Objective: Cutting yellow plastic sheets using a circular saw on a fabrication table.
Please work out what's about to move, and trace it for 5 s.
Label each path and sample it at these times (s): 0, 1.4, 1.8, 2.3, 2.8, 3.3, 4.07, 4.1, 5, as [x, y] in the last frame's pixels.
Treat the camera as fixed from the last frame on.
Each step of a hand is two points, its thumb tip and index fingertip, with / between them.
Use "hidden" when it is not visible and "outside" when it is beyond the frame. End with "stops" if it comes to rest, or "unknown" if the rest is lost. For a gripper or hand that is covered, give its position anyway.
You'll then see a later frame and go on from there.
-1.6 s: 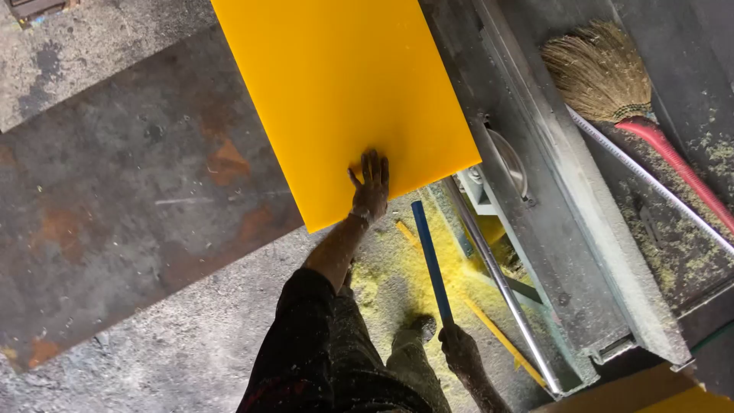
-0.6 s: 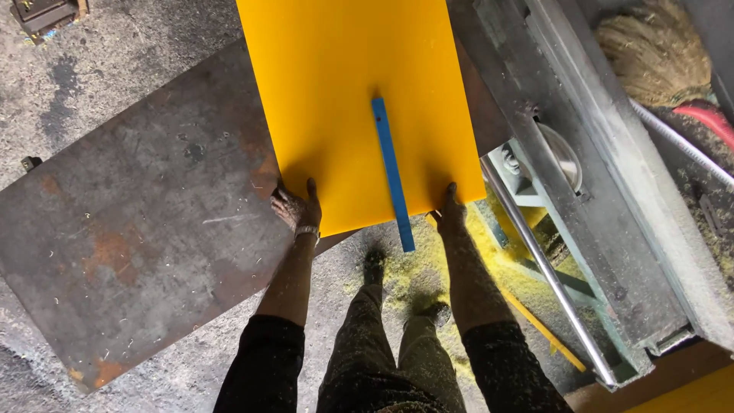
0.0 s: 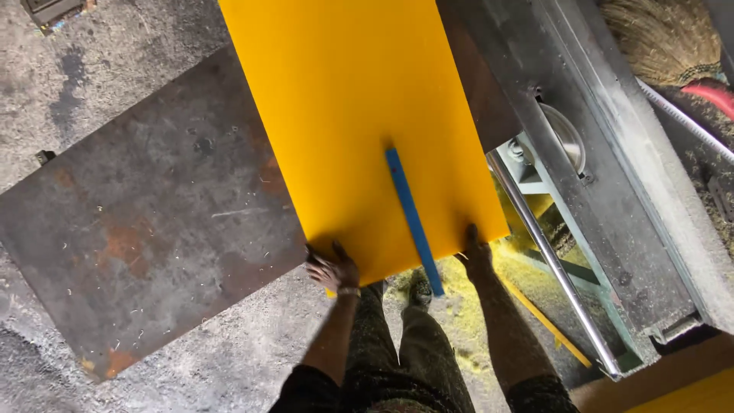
large yellow plastic sheet: [353, 115] [403, 194] [421, 203] [441, 229] [452, 273] [453, 292] [498, 310] [501, 305] [509, 273]
blue push stick: [414, 221] [414, 221] [562, 297] [585, 319] [593, 359] [592, 364] outside outside [704, 396]
rusty metal sliding table: [218, 189] [271, 252] [290, 260] [314, 296] [318, 326] [340, 362] [322, 363] stops
left hand: [335, 242]/[304, 246] [323, 311]/[333, 296] [338, 328]/[346, 312] [357, 357]/[363, 340] [365, 387]/[369, 372] outside/[399, 401] outside/[445, 400] outside/[445, 399] [472, 399]/[464, 387]
right hand: [474, 227]/[466, 226] [497, 345]/[510, 337] [578, 342]/[591, 340] [602, 366]/[616, 351] [607, 410]/[614, 400] outside/[600, 412] outside outside outside

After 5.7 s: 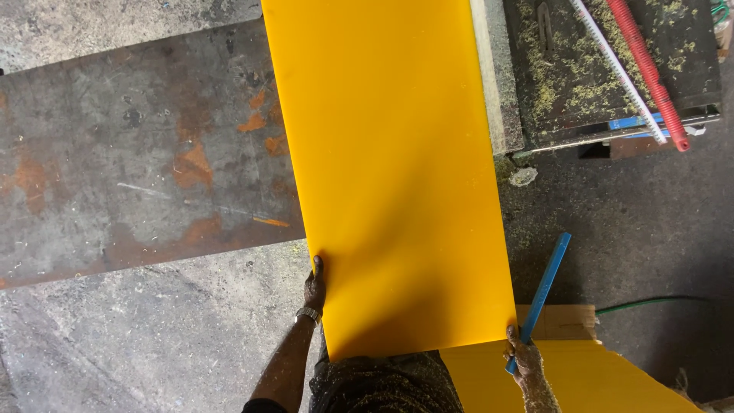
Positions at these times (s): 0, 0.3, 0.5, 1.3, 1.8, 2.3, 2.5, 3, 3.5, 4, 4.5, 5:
large yellow plastic sheet: [390, 158] [387, 160] [389, 154] [393, 148] [391, 147] [388, 143] [387, 136] [386, 126] [384, 108] [383, 96] [376, 91] [381, 76]
blue push stick: [540, 301] [540, 307] [549, 312] [535, 326] [532, 322] [530, 315] [529, 308] [527, 296] [525, 276] [523, 264] [522, 234] [523, 221]
rusty metal sliding table: [155, 157] [155, 157] [155, 157] [157, 143] [158, 141] [156, 131] [157, 125] [157, 111] [159, 90] [166, 71] [202, 73] [202, 73]
left hand: [318, 258]/[324, 264] [323, 259]/[322, 252] [317, 208]/[301, 197] [322, 182]/[300, 168] [320, 178]/[295, 167] [318, 173]/[292, 161] [317, 167]/[292, 156] [316, 155]/[292, 143] [314, 139]/[288, 127] [323, 166]/[293, 144] [358, 213]/[326, 179] [389, 241]/[385, 194]
right hand: [510, 328]/[512, 334] [512, 329]/[508, 328] [503, 331]/[512, 326] [501, 327]/[497, 324] [499, 321]/[495, 321] [495, 315]/[493, 312] [496, 310]/[493, 309] [493, 298]/[489, 297] [492, 276]/[489, 273] [492, 262]/[487, 261] [490, 234]/[484, 236] [489, 218]/[481, 221]

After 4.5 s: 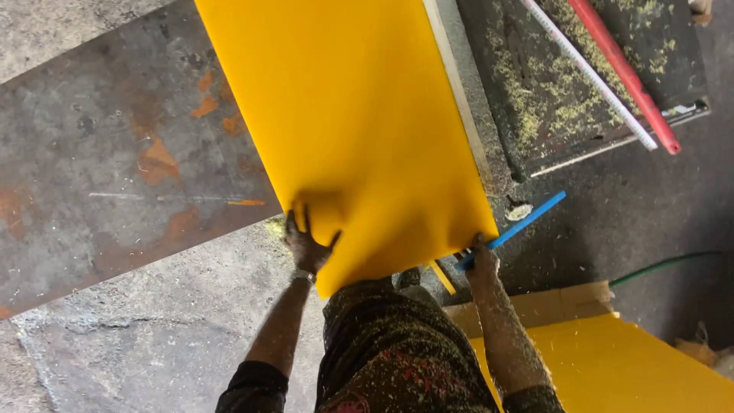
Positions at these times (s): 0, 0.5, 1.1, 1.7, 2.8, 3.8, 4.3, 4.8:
large yellow plastic sheet: [344, 103] [346, 89] [353, 96] [362, 99] [362, 102] [346, 61] [345, 51] [344, 35]
blue push stick: [513, 231] [513, 219] [514, 217] [571, 288] [501, 216] [494, 169] [491, 160] [488, 148]
left hand: [343, 233]/[305, 205] [378, 259]/[366, 215] [372, 261]/[354, 213] [364, 231]/[353, 187] [355, 204]/[340, 149] [343, 167]/[327, 107] [339, 157]/[324, 97] [335, 144]/[320, 79]
right hand: [480, 234]/[475, 235] [477, 219]/[471, 221] [483, 216]/[474, 216] [538, 341]/[546, 330] [515, 265]/[521, 285] [513, 219]/[520, 247] [508, 210]/[516, 242] [501, 201]/[511, 230]

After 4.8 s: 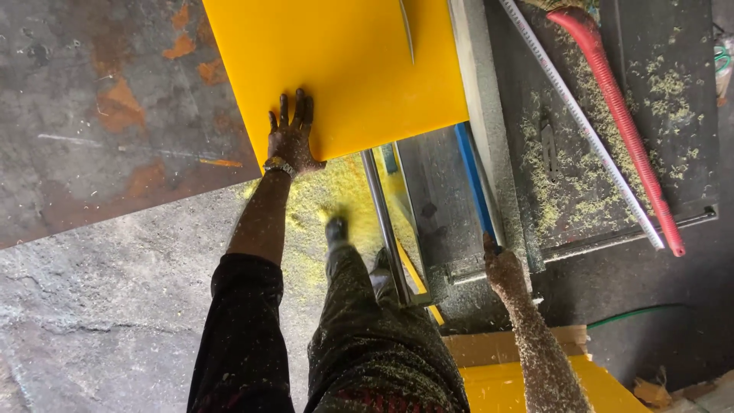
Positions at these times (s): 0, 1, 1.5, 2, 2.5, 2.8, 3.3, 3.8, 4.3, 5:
large yellow plastic sheet: [338, 52] [318, 25] outside outside outside outside outside outside [280, 45] [292, 84]
blue push stick: [477, 187] [480, 140] [475, 85] outside [400, 156] [352, 81] [335, 271] stops
rusty metal sliding table: [83, 103] [83, 103] [83, 103] [83, 103] [83, 103] [83, 103] [83, 103] [83, 103] [83, 103] [98, 126]
narrow yellow plastic strip: hidden [434, 20] outside hidden hidden hidden hidden hidden hidden hidden
left hand: [320, 164]/[308, 95] [317, 124]/[301, 47] [319, 109]/[295, 28] [299, 114]/[267, 36] [285, 111]/[248, 40] [290, 89]/[255, 29] [257, 96]/[216, 64] [221, 114]/[194, 93] [264, 217]/[245, 207] [182, 190]/[193, 175]
right hand: [485, 240]/[492, 268] [489, 184]/[493, 217] [484, 113]/[492, 150] [470, 51]/[478, 51] [396, 209]/[405, 226] [332, 146]/[350, 147] [346, 92]/[398, 87] [312, 152]/[363, 143] [347, 220]/[391, 194] [380, 236]/[402, 231]

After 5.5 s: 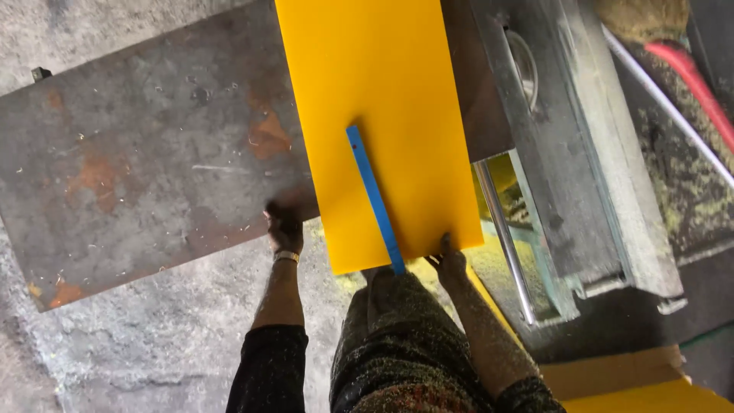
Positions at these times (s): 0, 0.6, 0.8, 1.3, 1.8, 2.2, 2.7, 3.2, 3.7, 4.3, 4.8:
large yellow plastic sheet: [376, 109] [386, 134] [387, 138] [379, 155] [401, 189] [410, 233] [414, 251] [408, 251] [450, 241] [465, 209] [464, 211]
rusty metal sliding table: [212, 143] [217, 176] [217, 179] [223, 210] [215, 202] [213, 215] [218, 232] [213, 239] [235, 248] [232, 242] [232, 242]
left hand: [265, 214]/[273, 202] [266, 248]/[275, 239] [265, 255]/[273, 247] [325, 280]/[340, 277] [358, 304]/[349, 298] [308, 265]/[318, 267] [308, 280]/[320, 269] [329, 296]/[336, 302] [394, 288]/[385, 288] [421, 263]/[408, 262] [425, 263]/[407, 258]
right hand: [447, 237]/[442, 235] [473, 272]/[462, 272] [479, 286]/[461, 291] [487, 294]/[481, 288] [512, 333]/[502, 339] [529, 386]/[517, 382] [542, 403]/[510, 402] [523, 371]/[513, 373] [555, 361]/[546, 354] [565, 319]/[554, 346] [569, 320]/[565, 348]

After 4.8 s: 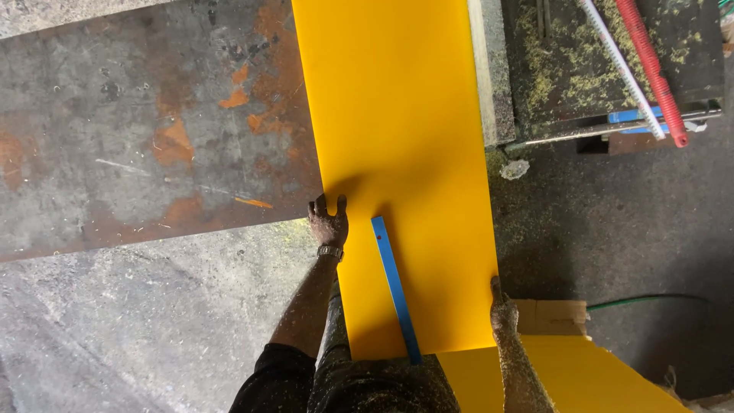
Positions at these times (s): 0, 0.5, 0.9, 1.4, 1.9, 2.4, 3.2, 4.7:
large yellow plastic sheet: [399, 155] [404, 156] [406, 151] [396, 144] [396, 140] [396, 133] [390, 113] [390, 56]
blue push stick: [397, 290] [397, 287] [479, 301] [501, 334] [500, 333] [499, 329] [496, 302] [501, 224]
rusty metal sliding table: [132, 138] [138, 138] [137, 135] [133, 118] [134, 118] [136, 117] [132, 116] [138, 110]
left hand: [342, 196]/[327, 191] [351, 178]/[327, 161] [353, 173]/[322, 152] [346, 165]/[319, 143] [343, 158]/[318, 136] [342, 151]/[318, 128] [336, 125]/[312, 104] [346, 86]/[308, 58]
right hand: [496, 277]/[492, 308] [401, 332]/[424, 314] [462, 346]/[479, 352] [460, 329]/[452, 335] [460, 323]/[453, 332] [459, 318]/[448, 337] [455, 297]/[448, 309] [459, 215]/[452, 226]

